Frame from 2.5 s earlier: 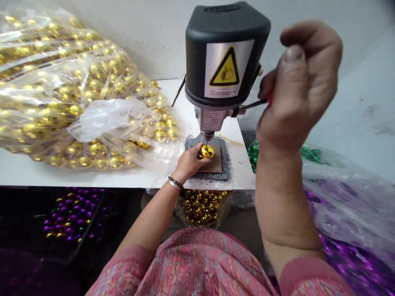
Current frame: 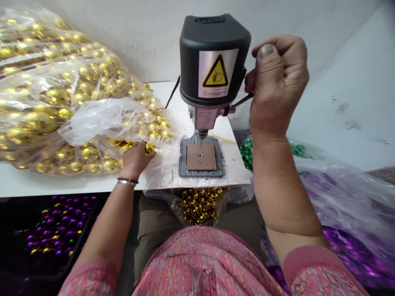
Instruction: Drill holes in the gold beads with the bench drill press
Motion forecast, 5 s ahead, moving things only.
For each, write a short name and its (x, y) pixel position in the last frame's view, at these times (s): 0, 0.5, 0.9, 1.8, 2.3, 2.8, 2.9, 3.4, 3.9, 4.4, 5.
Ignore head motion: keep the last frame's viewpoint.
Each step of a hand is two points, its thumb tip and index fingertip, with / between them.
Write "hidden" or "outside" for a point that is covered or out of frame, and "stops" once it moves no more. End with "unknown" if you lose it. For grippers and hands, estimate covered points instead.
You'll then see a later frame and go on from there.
gold bead: (149, 147) (190, 153) (192, 152) (200, 152) (201, 152) (202, 152) (202, 152) (202, 152) (202, 152) (203, 185) hidden
drill press lever with red grip: (246, 99) (244, 91) (240, 90) (238, 92) (245, 94) (235, 118) (234, 118) (233, 120) (241, 109) (246, 95) (243, 94)
left hand: (155, 153)/(151, 150) (187, 151)/(187, 144) (193, 153)/(193, 148) (199, 159)/(198, 143) (202, 160)/(201, 143) (202, 160)/(201, 144) (202, 160)/(201, 144) (202, 160)/(201, 144) (202, 161)/(200, 145) (173, 174)/(177, 168) (161, 141)/(157, 139)
right hand: (263, 44)/(253, 56) (253, 30)/(251, 41) (248, 22)/(250, 34) (249, 18)/(253, 36) (265, 38)/(253, 28) (259, 115)/(244, 114) (259, 117)/(244, 117) (264, 123)/(249, 131) (293, 68)/(261, 90) (271, 38)/(258, 56) (271, 33)/(256, 59)

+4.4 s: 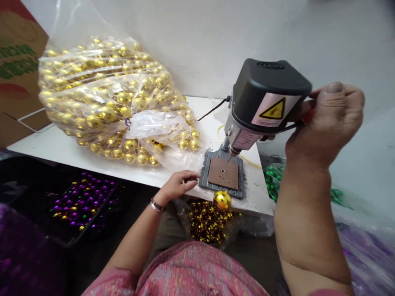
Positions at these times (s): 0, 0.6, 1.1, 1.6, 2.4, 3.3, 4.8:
gold bead: hidden hidden (192, 170) (206, 172) (215, 164) (224, 167) (225, 167)
drill press lever with red grip: (293, 126) (293, 126) (290, 120) (285, 120) (282, 123) (283, 124) (278, 146)
left hand: (195, 180)/(199, 176) (188, 147)/(184, 144) (185, 164)/(193, 162) (207, 172)/(208, 164) (219, 164)/(217, 155) (224, 174)/(227, 160) (225, 176)/(226, 158)
right hand: (332, 84)/(314, 96) (337, 83)/(312, 98) (319, 60)/(313, 86) (316, 66)/(315, 87) (314, 62)/(311, 85) (316, 62)/(313, 87) (293, 150)/(285, 141)

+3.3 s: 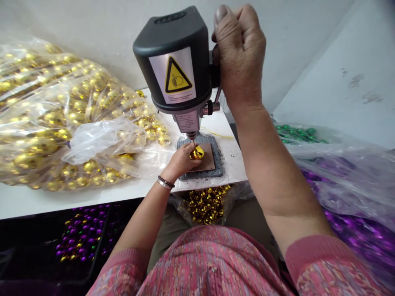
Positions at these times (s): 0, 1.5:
drill press lever with red grip: (218, 92) (218, 120)
right hand: (216, 2)/(225, 37) (229, 119)/(223, 112)

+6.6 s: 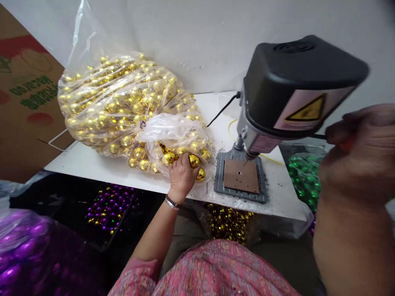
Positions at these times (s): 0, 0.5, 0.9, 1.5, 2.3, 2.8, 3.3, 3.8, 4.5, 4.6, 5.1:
gold bead: (193, 161) (213, 169) (230, 165) (240, 167) (242, 168) (242, 168) (243, 168) (242, 172) hidden hidden hidden
gold bead: hidden hidden (199, 173) (199, 173) (199, 173) (199, 173) (199, 173) (199, 173) (203, 172) (206, 173) (224, 177)
drill press lever with red grip: (321, 136) (324, 138) (334, 129) (317, 115) (322, 144) (313, 148) (300, 154) (329, 114) (328, 113) (327, 116) (322, 117)
left hand: (195, 165)/(187, 153) (209, 163)/(213, 167) (236, 168)/(226, 159) (242, 176)/(241, 160) (243, 178)/(241, 160) (244, 178)/(241, 159) (245, 178)/(242, 159) (242, 182)/(242, 163) (205, 179)/(203, 165) (209, 179)/(204, 165) (229, 183)/(220, 165)
right hand: (383, 107)/(343, 112) (390, 112)/(339, 117) (391, 67)/(349, 94) (356, 36)/(354, 64) (371, 126)/(352, 108) (330, 150)/(320, 139) (313, 163)/(303, 160) (374, 40)/(340, 62) (376, 37)/(355, 65) (372, 39)/(355, 63) (363, 39)/(373, 65)

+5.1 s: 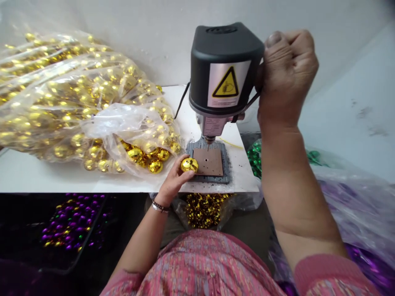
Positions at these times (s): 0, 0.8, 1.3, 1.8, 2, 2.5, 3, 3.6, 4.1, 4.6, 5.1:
gold bead: (189, 166) (195, 158) (200, 155) (207, 156) (208, 156) (208, 157) (209, 156) (210, 156) (210, 162) (206, 204) hidden
gold bead: (156, 167) (156, 167) (156, 167) (156, 167) (156, 167) (156, 167) (156, 167) (156, 167) (156, 167) (158, 166) (183, 163)
drill press lever with red grip: (252, 100) (249, 100) (247, 102) (248, 102) (250, 99) (247, 122) (244, 126) (241, 133) (256, 104) stops
left hand: (194, 171)/(188, 156) (198, 162)/(192, 152) (202, 163)/(199, 149) (209, 163)/(208, 148) (208, 165)/(207, 148) (209, 165)/(209, 149) (209, 165)/(209, 150) (209, 166)/(209, 150) (208, 172)/(210, 156) (160, 171)/(155, 160) (187, 166)/(185, 154)
right hand: (268, 31)/(275, 53) (263, 26)/(269, 48) (262, 24)/(266, 51) (263, 22)/(267, 51) (262, 27)/(260, 51) (280, 112)/(249, 114) (258, 133)/(246, 128) (254, 141)/(244, 141) (287, 39)/(268, 64) (283, 51)/(267, 69) (283, 45)/(265, 70)

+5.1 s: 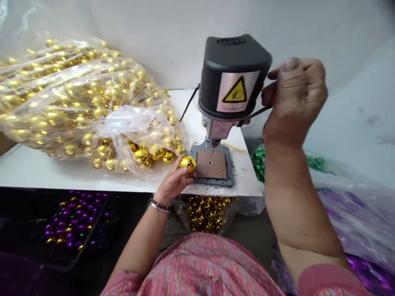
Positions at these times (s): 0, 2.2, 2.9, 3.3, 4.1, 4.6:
gold bead: (188, 164) (212, 159) (213, 159) (212, 159) hidden hidden
gold bead: (167, 156) (167, 156) (167, 156) (167, 156) (159, 153) (168, 161)
drill press lever with red grip: (261, 110) (253, 130) (249, 133) (257, 120) (263, 109) (261, 110)
left hand: (191, 167)/(189, 156) (213, 166)/(212, 152) (214, 166)/(211, 152) (213, 168)/(210, 152) (162, 158)/(154, 146) (171, 164)/(162, 152)
right hand: (291, 55)/(273, 77) (269, 134)/(259, 126) (262, 142)/(255, 140) (289, 96)/(276, 94) (293, 62)/(273, 73) (297, 59)/(274, 75)

